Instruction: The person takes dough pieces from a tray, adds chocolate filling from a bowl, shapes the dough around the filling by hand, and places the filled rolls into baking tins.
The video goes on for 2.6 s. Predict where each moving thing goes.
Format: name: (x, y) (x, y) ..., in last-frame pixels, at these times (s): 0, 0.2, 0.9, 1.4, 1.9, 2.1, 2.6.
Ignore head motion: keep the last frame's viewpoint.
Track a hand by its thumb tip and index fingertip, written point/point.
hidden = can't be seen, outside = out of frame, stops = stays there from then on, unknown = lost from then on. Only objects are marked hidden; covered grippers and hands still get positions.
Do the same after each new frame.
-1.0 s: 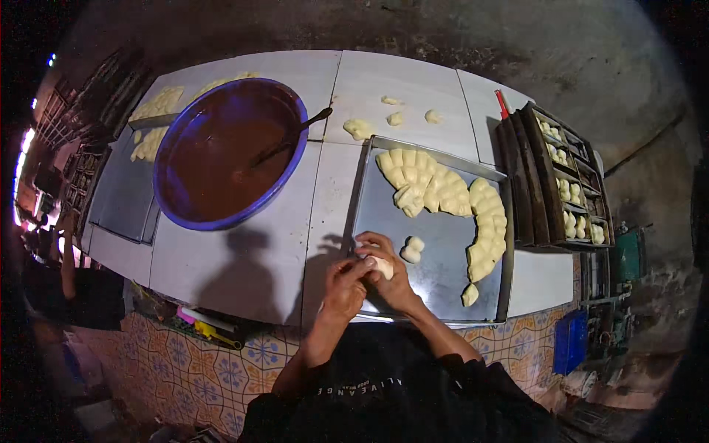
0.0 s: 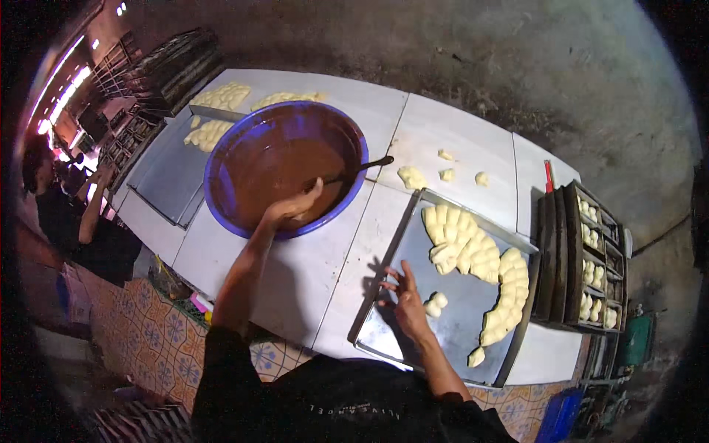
small pale dough piece: (341, 224) (330, 209) (392, 303) (401, 332) (452, 321) stops
small pale dough piece: (476, 358) (476, 358) (476, 358) (476, 358) (451, 343) (439, 336) (405, 314)
left hand: (318, 174)/(332, 182) (340, 194)/(329, 198) (389, 307)/(396, 297) (405, 329)/(407, 315) (399, 310)/(402, 294) (386, 306)/(388, 297) (407, 316)/(407, 308)
right hand: (411, 295)/(408, 261) (402, 291)/(404, 265) (399, 310)/(399, 302) (416, 322)/(423, 306) (470, 336)/(475, 324) (477, 357)/(479, 348) (414, 311)/(415, 304)

